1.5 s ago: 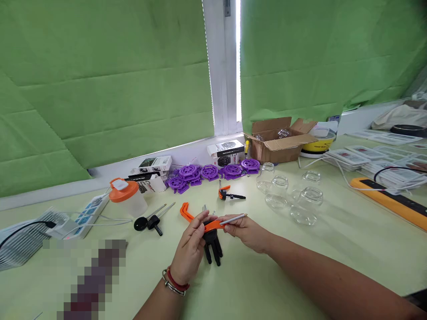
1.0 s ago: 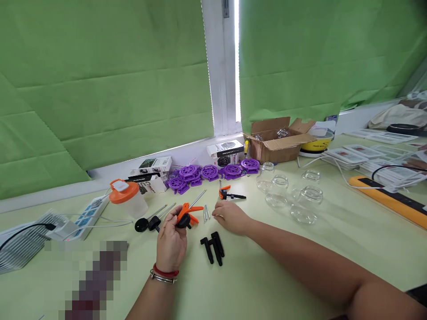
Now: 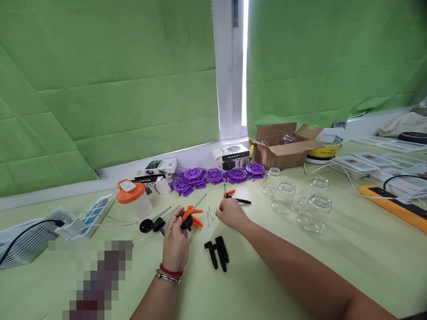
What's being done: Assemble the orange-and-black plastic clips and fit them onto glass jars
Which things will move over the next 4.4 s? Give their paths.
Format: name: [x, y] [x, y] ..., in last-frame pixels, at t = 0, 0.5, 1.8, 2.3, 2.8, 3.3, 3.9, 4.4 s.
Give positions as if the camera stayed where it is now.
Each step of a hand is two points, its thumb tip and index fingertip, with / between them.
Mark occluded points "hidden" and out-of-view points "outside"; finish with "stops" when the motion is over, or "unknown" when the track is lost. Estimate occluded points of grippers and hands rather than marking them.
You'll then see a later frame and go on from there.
orange-and-black clip with metal rod: [187, 219] [201, 222] [209, 230] [213, 236] [207, 228] [200, 226] stops
black plastic handle: [223, 248] [223, 248] [223, 248] [223, 248] [223, 248] [227, 234] [221, 235] [220, 237]
long silver screw: [216, 210] [217, 199] [206, 226] [209, 232] [212, 239] [205, 236] stops
left hand: [179, 217]/[183, 208] [194, 218]/[196, 209] [203, 222]/[210, 217] [209, 229]/[218, 224] [210, 223]/[210, 230] [200, 217]/[203, 224] [202, 217]/[204, 226] [198, 218]/[203, 226]
right hand: [220, 212]/[221, 216] [229, 202]/[227, 200] [210, 236]/[204, 233] [216, 236]/[208, 240] [218, 224]/[222, 222] [233, 239]/[234, 240] [228, 238]/[223, 239] [225, 244]/[219, 245]

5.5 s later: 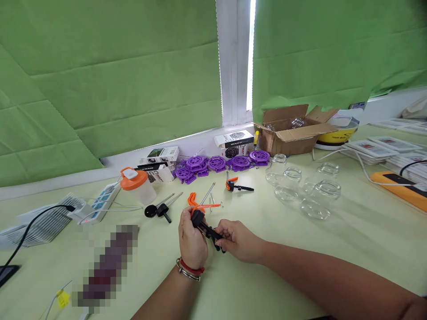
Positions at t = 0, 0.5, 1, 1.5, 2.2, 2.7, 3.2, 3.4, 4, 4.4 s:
orange-and-black clip with metal rod: [198, 216] [198, 215] [200, 216] [199, 215] [200, 213] [205, 207] [204, 209] [203, 209] [209, 206] [211, 209]
black plastic handle: [216, 236] [218, 232] [219, 231] [217, 231] [217, 230] [221, 228] [224, 230] [229, 227] [233, 227] [233, 229]
left hand: [187, 210]/[197, 209] [190, 209]/[198, 207] [190, 210]/[198, 206] [188, 209]/[199, 205] [190, 209]/[196, 205] [200, 212]/[202, 199] [205, 211]/[203, 204] [212, 212]/[203, 199] [238, 238]/[206, 196] [236, 234]/[211, 199]
right hand: [220, 244]/[219, 239] [222, 238]/[220, 236] [223, 238]/[222, 235] [220, 241]/[221, 236] [218, 241]/[220, 235] [219, 235]/[222, 231] [218, 234]/[221, 231] [221, 225]/[223, 227] [224, 220]/[228, 231] [224, 222]/[228, 231]

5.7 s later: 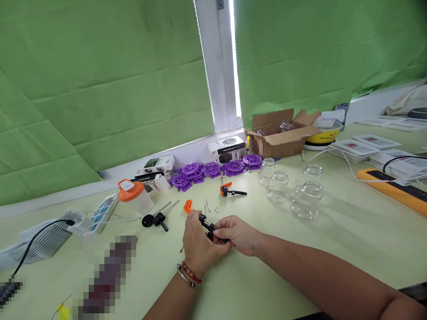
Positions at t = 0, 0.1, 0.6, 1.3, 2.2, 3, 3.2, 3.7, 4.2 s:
orange-and-black clip with metal rod: [202, 218] [202, 218] [204, 218] [196, 216] [196, 229] [199, 233] [201, 234] [204, 237] [205, 237]
black plastic handle: [217, 233] [216, 233] [216, 232] [208, 229] [205, 240] [206, 246] [207, 247] [211, 251] [211, 251]
small silver nut: [217, 208] [217, 208] [217, 208] [221, 211] [205, 232] [205, 234] [206, 236] hidden hidden
left hand: [223, 235]/[202, 211] [221, 235]/[202, 212] [222, 236]/[205, 211] [217, 232]/[194, 206] [215, 250]/[202, 219] [217, 261]/[207, 224] [217, 263]/[208, 225] [222, 270]/[212, 229] [222, 271]/[212, 230]
right hand: [213, 235]/[215, 238] [213, 234]/[215, 237] [212, 232]/[214, 238] [221, 212]/[221, 210] [212, 236]/[211, 235] [217, 240]/[214, 244] [217, 240]/[215, 243] [217, 247]/[216, 247] [218, 246]/[214, 248]

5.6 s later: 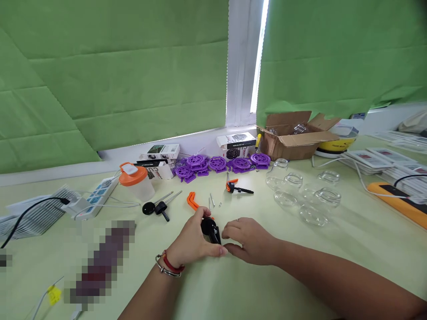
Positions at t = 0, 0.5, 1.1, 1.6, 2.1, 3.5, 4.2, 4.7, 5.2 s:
orange-and-black clip with metal rod: [207, 226] [209, 226] [208, 227] [209, 216] [208, 187] [221, 185] stops
black round base with metal rod: [161, 208] [161, 208] [161, 208] [161, 208] [161, 208] [161, 206] [167, 200] [203, 213] [211, 217]
orange plastic lever: [193, 200] [193, 200] [193, 200] [193, 200] [193, 200] [193, 200] [202, 187] [223, 197] [219, 209]
black plastic handle: [217, 237] [218, 238] [218, 239] [216, 235] [222, 193] [233, 194] stops
left hand: [227, 253]/[212, 220] [228, 253]/[213, 221] [227, 255]/[213, 222] [227, 244]/[210, 210] [208, 213]/[185, 191] [166, 205]/[162, 203] [172, 200]/[168, 194] [206, 216]/[206, 207] [215, 218]/[213, 207]
right hand: [228, 245]/[225, 242] [229, 249]/[224, 239] [228, 248]/[227, 242] [218, 232]/[223, 248] [227, 198]/[227, 200] [204, 208]/[206, 208] [208, 190]/[211, 198] [234, 202]/[232, 208] [229, 211]/[226, 219]

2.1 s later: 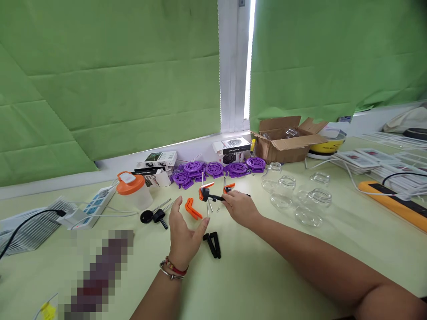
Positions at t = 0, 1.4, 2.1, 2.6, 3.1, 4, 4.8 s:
orange-and-black clip with metal rod: [205, 192] [216, 191] stops
black round base with metal rod: [159, 215] [160, 213] [165, 207] [200, 219] [208, 222] [200, 218] [187, 213]
orange plastic lever: [192, 208] [192, 208] [199, 193] [221, 202] [217, 214] [204, 210] [189, 205]
black plastic handle: [219, 198] [230, 198] stops
long silver screw: [207, 209] hidden hidden hidden hidden hidden [202, 219]
left hand: [206, 219]/[182, 198] [165, 213]/[160, 211] [170, 207]/[166, 201] [204, 221]/[204, 212] [212, 223]/[211, 212] [203, 219]/[202, 206] [192, 211]/[187, 200]
right hand: [224, 202]/[224, 205] [202, 214]/[205, 214] [206, 196]/[208, 203] [231, 206]/[230, 212] [226, 216]/[224, 224] [223, 207]/[220, 211] [206, 224]/[209, 225]

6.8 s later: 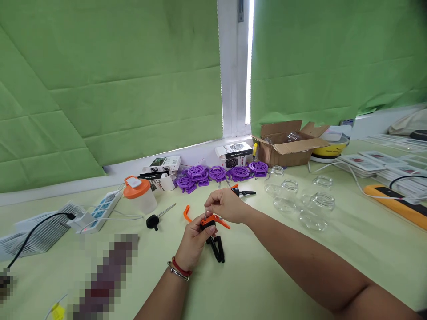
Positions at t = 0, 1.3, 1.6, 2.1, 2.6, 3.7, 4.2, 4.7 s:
black round base with metal rod: [209, 225] [199, 221] [193, 220] [196, 223] [200, 226] [199, 214] [202, 211] [208, 214]
orange plastic lever: [213, 220] [204, 211] [195, 209] [199, 210] [202, 211] [203, 209] [200, 216] [205, 208]
black plastic handle: [221, 249] [221, 249] [223, 234] [223, 224] [222, 225] [216, 229] [220, 233] [223, 235]
long silver screw: [206, 216] [208, 232] [203, 228] [206, 229] [207, 230] hidden hidden hidden
left hand: [215, 226]/[215, 214] [208, 218]/[205, 221] [200, 211]/[198, 218] [204, 214]/[202, 220] [204, 213]/[204, 219] [212, 222]/[198, 205] [227, 239]/[201, 203] [229, 245]/[206, 205]
right hand: [209, 210]/[206, 211] [214, 235]/[220, 237] [228, 238]/[231, 239] [225, 227]/[222, 228] [224, 227]/[217, 228] [212, 226]/[213, 230] [217, 226]/[218, 234] [217, 227]/[218, 234]

